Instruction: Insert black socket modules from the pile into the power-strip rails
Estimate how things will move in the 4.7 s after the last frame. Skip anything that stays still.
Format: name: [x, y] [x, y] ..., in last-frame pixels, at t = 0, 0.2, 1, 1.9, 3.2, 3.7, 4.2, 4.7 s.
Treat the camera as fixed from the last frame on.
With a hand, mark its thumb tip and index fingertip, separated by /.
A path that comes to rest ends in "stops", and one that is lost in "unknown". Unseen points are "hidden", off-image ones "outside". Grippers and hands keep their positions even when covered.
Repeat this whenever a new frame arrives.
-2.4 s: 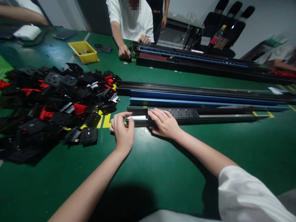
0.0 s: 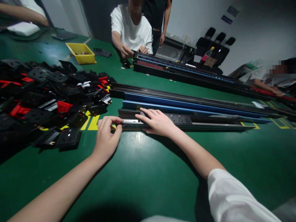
black socket module: [98, 110] [98, 110] [98, 110] [103, 112] [103, 119] [108, 118] [112, 118] [115, 116]
left hand: [120, 126]/[121, 123] [119, 125]/[118, 120] [108, 121]/[94, 104] [108, 120]/[98, 116] [104, 120]/[96, 114] [109, 114]/[109, 107] [110, 112]/[113, 109] [110, 112]/[116, 110]

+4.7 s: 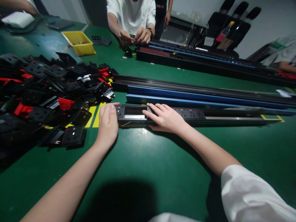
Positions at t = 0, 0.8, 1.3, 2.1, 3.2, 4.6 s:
black socket module: [119, 112] [120, 112] [125, 112] [126, 112] [142, 113] [143, 113]
left hand: [113, 107]/[120, 105] [123, 112]/[118, 100] [127, 114]/[120, 99] [129, 116]/[124, 112] [139, 124]/[139, 107] [102, 110]/[103, 101]
right hand: [151, 124]/[144, 111] [151, 124]/[145, 105] stops

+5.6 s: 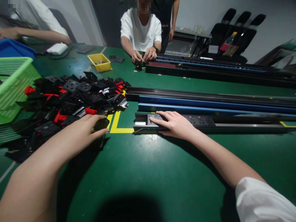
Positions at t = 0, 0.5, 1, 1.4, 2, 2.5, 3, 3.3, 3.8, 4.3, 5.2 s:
black socket module: [101, 124] [102, 124] [104, 124] [110, 125] [126, 117] [129, 119] [129, 120] [129, 119] [129, 119] [133, 120] [134, 120]

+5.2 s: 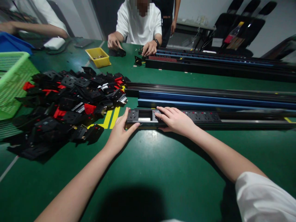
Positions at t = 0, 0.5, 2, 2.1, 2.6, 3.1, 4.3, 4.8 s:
black socket module: [133, 115] [133, 116] [148, 116] [148, 116] [149, 116] [148, 116] [160, 116] [159, 115]
left hand: [138, 124]/[128, 107] [139, 122]/[128, 106] [141, 124]/[142, 110] [144, 126]/[143, 110] [143, 125]/[143, 111] [143, 127]/[143, 111] [41, 110]/[41, 103] [63, 111]/[38, 112]

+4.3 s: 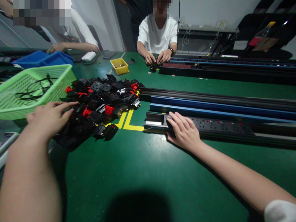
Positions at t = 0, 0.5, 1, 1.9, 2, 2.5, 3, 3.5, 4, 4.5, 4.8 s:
black socket module: [110, 131] [110, 131] [110, 131] [125, 133] [125, 133] [124, 133] [129, 126] [142, 117] stops
left hand: [76, 108]/[76, 103] [90, 111]/[73, 110] [100, 108]/[82, 109] [121, 143]/[131, 123] [122, 143]/[131, 123] [122, 140]/[130, 125] [133, 135]/[132, 119] [137, 116]/[140, 110] [140, 119]/[140, 111] stops

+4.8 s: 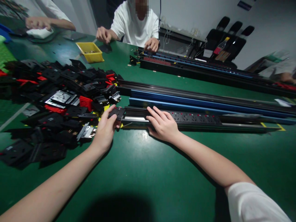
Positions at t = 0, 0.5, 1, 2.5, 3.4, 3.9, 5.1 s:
black socket module: [117, 113] [117, 114] hidden [117, 112] [118, 113] [125, 113] [145, 113]
right hand: [150, 126]/[147, 118] [150, 126]/[147, 118] [150, 126]/[147, 118] [140, 126]/[140, 108] [140, 126]/[140, 108] [140, 126]/[140, 107] [141, 126]/[137, 104]

